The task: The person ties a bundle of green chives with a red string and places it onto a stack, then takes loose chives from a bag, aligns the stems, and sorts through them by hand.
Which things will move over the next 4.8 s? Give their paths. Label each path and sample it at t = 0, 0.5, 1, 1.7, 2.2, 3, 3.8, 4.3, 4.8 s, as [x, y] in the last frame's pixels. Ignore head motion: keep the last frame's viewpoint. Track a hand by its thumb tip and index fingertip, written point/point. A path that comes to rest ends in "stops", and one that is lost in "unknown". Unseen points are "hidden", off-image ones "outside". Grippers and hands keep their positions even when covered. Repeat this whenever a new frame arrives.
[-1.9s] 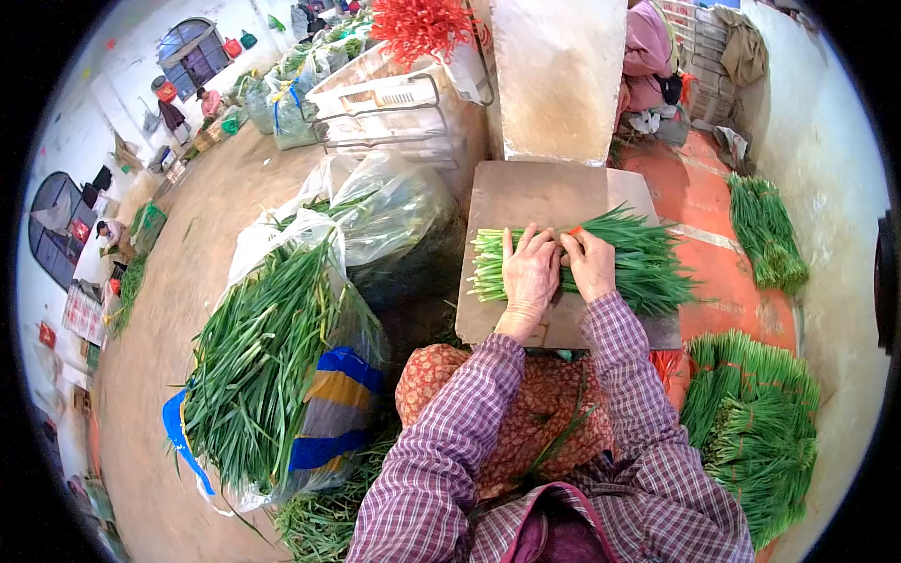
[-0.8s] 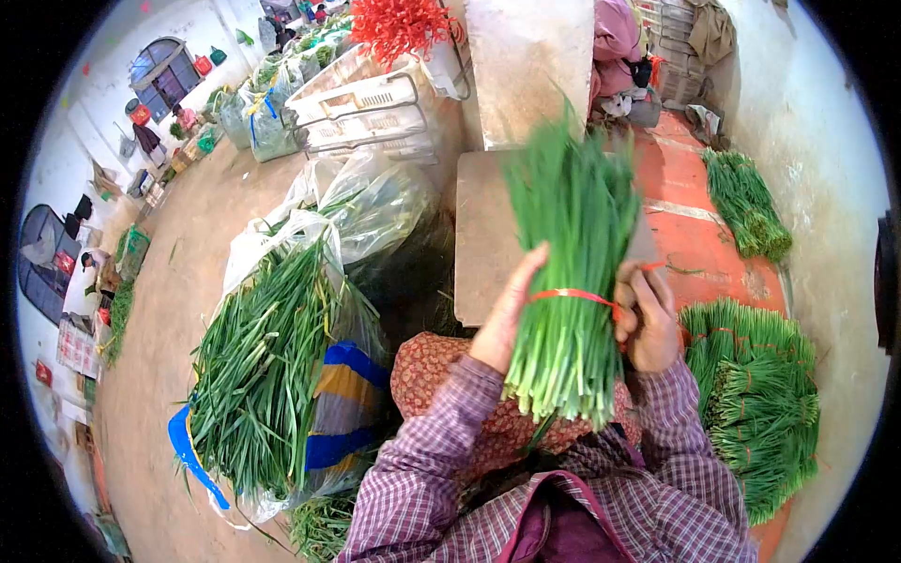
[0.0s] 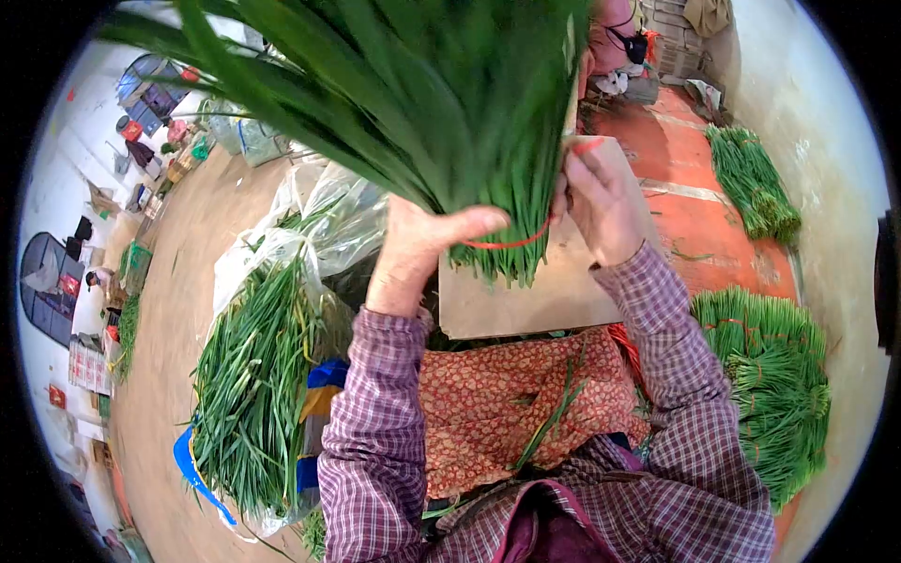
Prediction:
tied bundle of green chives: [472, 134] [496, 142] [551, 140] [622, 245] [609, 248] stops
red string: [518, 243] [548, 230] [549, 236] [595, 255] [566, 255] stops
left hand: [500, 221]/[464, 151] [530, 239]/[523, 207] [572, 202]/[539, 146] [550, 295]/[551, 216] [528, 303]/[529, 223] [541, 287]/[543, 222] [535, 278]/[537, 270] [550, 269]/[549, 260] [547, 265]/[543, 258]
right hand: [569, 152]/[546, 159] [557, 188]/[546, 193] [594, 206]/[578, 201] [588, 196]/[576, 205] [563, 196]/[550, 203] stops

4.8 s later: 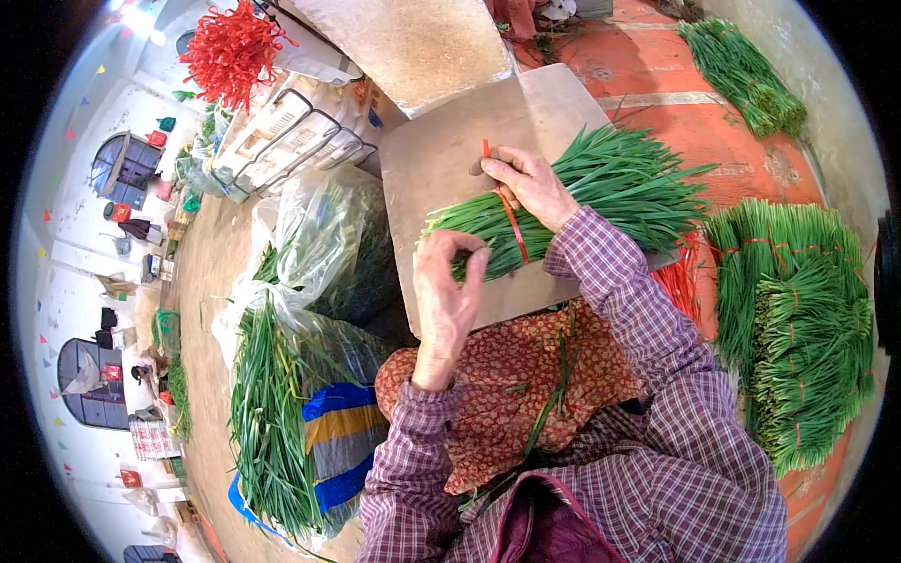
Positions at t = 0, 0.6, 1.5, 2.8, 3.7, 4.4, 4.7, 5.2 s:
tied bundle of green chives: [566, 208] [559, 211] [565, 219] [565, 214] [551, 222] [542, 227] [532, 231] [518, 228]
left hand: [483, 256]/[474, 250] [351, 297]/[356, 293] [444, 241]/[441, 233] [463, 247]/[458, 239] [419, 250]/[410, 247] [369, 253]/[385, 255] [392, 274]/[362, 248] [487, 252]/[449, 225]
right hand: [484, 164]/[477, 175] [483, 169]/[478, 179] [506, 182]/[492, 189] [497, 183]/[488, 189] [495, 184]/[488, 186] [496, 180]/[494, 185] [493, 178]/[495, 185] [488, 169]/[482, 176]

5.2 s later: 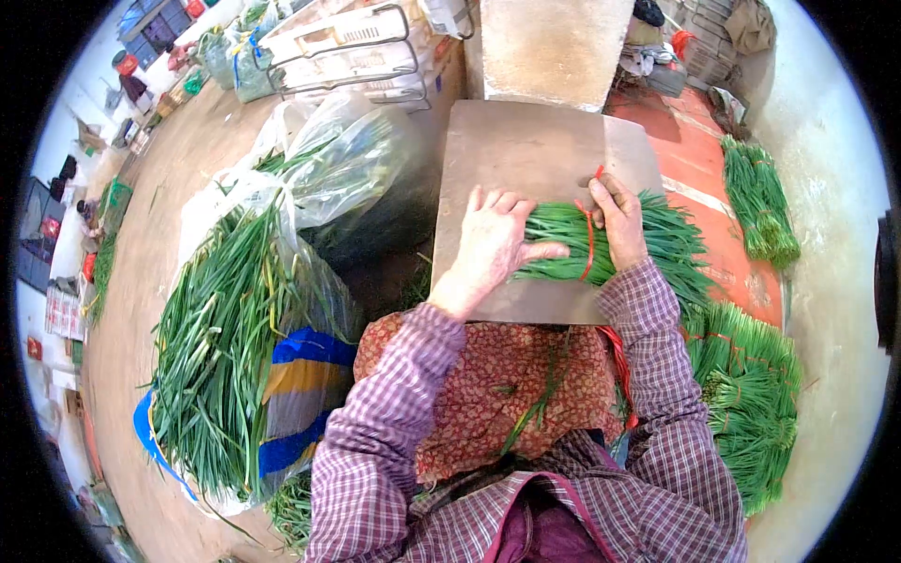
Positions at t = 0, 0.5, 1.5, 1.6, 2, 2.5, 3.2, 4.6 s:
tied bundle of green chives: [594, 245] [621, 235] [625, 238] [626, 240] [638, 245] [753, 337] [756, 365] [755, 371]
red string: [590, 239] [602, 230] [592, 250] [590, 244] [579, 252] [690, 320] [742, 358] [742, 371]
left hand: [561, 253]/[528, 213] [558, 262]/[560, 206] [559, 257]/[558, 220] [561, 256]/[557, 221] [561, 264]/[561, 218] [683, 347]/[723, 309] [626, 399]/[631, 373] [563, 396]/[568, 375]
right hand: [592, 184]/[578, 186] [609, 166]/[593, 166] [594, 219]/[583, 218] [588, 253]/[577, 253] [572, 297]/[557, 287] [723, 332]/[710, 310] [748, 355]/[739, 377] [646, 341]/[649, 343]

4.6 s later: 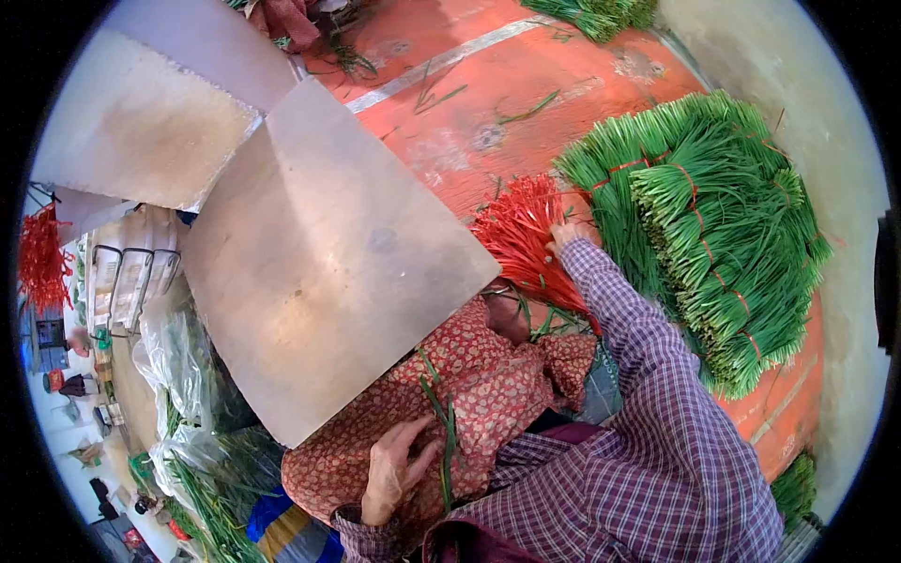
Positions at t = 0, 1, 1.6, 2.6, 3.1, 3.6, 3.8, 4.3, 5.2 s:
red string: [552, 242] [319, 253] [315, 276] stops
handful of loose green chives: hidden hidden outside outside [196, 514] [189, 510] outside [213, 515] [207, 533]
left hand: [438, 445]/[429, 420] outside outside outside [183, 500]/[176, 494] [177, 493]/[174, 487] [157, 560]/[156, 555] [193, 493]/[185, 493] [191, 521]/[183, 511]
right hand: [545, 242]/[554, 237] [317, 258]/[313, 234] [216, 536]/[206, 527] [162, 550]/[150, 530] [162, 449]/[162, 430] [152, 451]/[154, 441] [152, 439]/[157, 433] [147, 457]/[149, 445] [151, 454]/[152, 439]

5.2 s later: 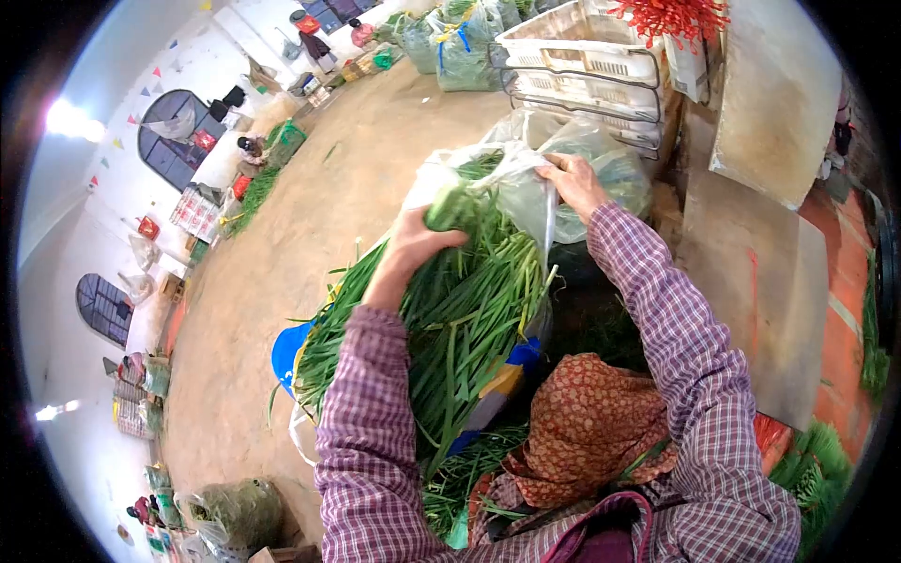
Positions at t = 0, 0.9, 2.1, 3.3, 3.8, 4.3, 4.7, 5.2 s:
handful of loose green chives: [443, 260] [381, 316] [561, 492] [523, 452] [431, 470] [427, 466] [417, 449] [440, 452]
left hand: [464, 236]/[456, 218] [400, 318]/[380, 256] [535, 511]/[548, 405] [518, 497]/[554, 446] [478, 511]/[470, 478] [466, 513]/[458, 475] [445, 500]/[436, 457] [464, 493]/[444, 451]
right hand: [533, 168]/[535, 165] [348, 305]/[339, 227] [557, 435]/[551, 398] [550, 511]/[571, 458] [524, 537]/[529, 506] [468, 438]/[475, 422] [555, 368]/[558, 342] [479, 428]/[487, 406]

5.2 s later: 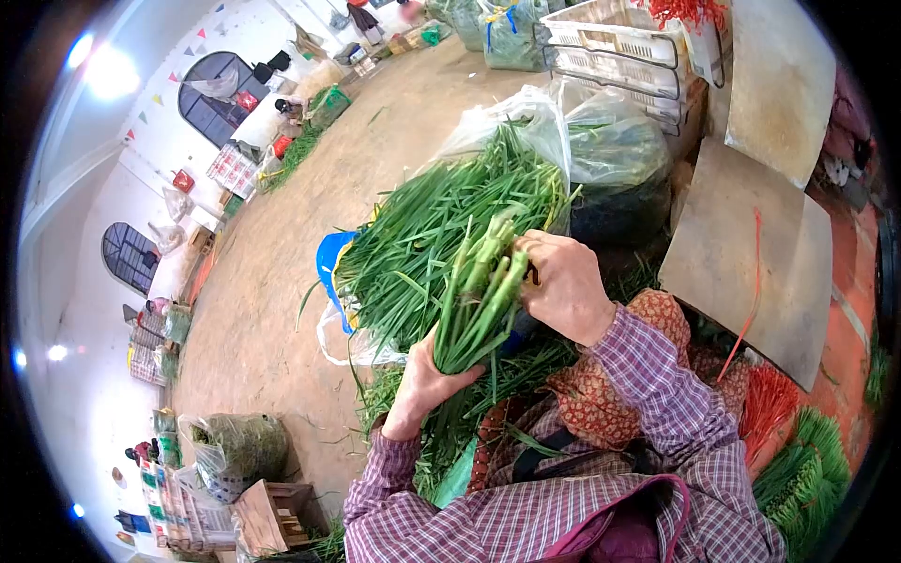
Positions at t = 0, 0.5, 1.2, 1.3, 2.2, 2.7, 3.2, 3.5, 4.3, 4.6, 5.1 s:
handful of loose green chives: [467, 321] [463, 316] [440, 324] [433, 329] [448, 342] [452, 342] [451, 346] [451, 347] [442, 354] stops
left hand: [483, 369]/[470, 323] [440, 347]/[424, 290] [403, 351]/[401, 292] [397, 351]/[394, 295] [414, 354]/[436, 299] [420, 348]/[447, 303] [422, 344]/[447, 305] [420, 344]/[447, 308] [430, 347]/[456, 310] [417, 352]/[444, 316] [419, 351]/[448, 315]
right hand: [508, 280]/[516, 258] [557, 237]/[562, 237] [539, 300]/[538, 294] [573, 260]/[575, 259] [580, 232]/[582, 212] [541, 252]/[551, 244] [518, 300]/[523, 267] [541, 280]/[548, 272] [494, 327]/[493, 310] [572, 266]/[577, 256] [519, 291]/[534, 278]

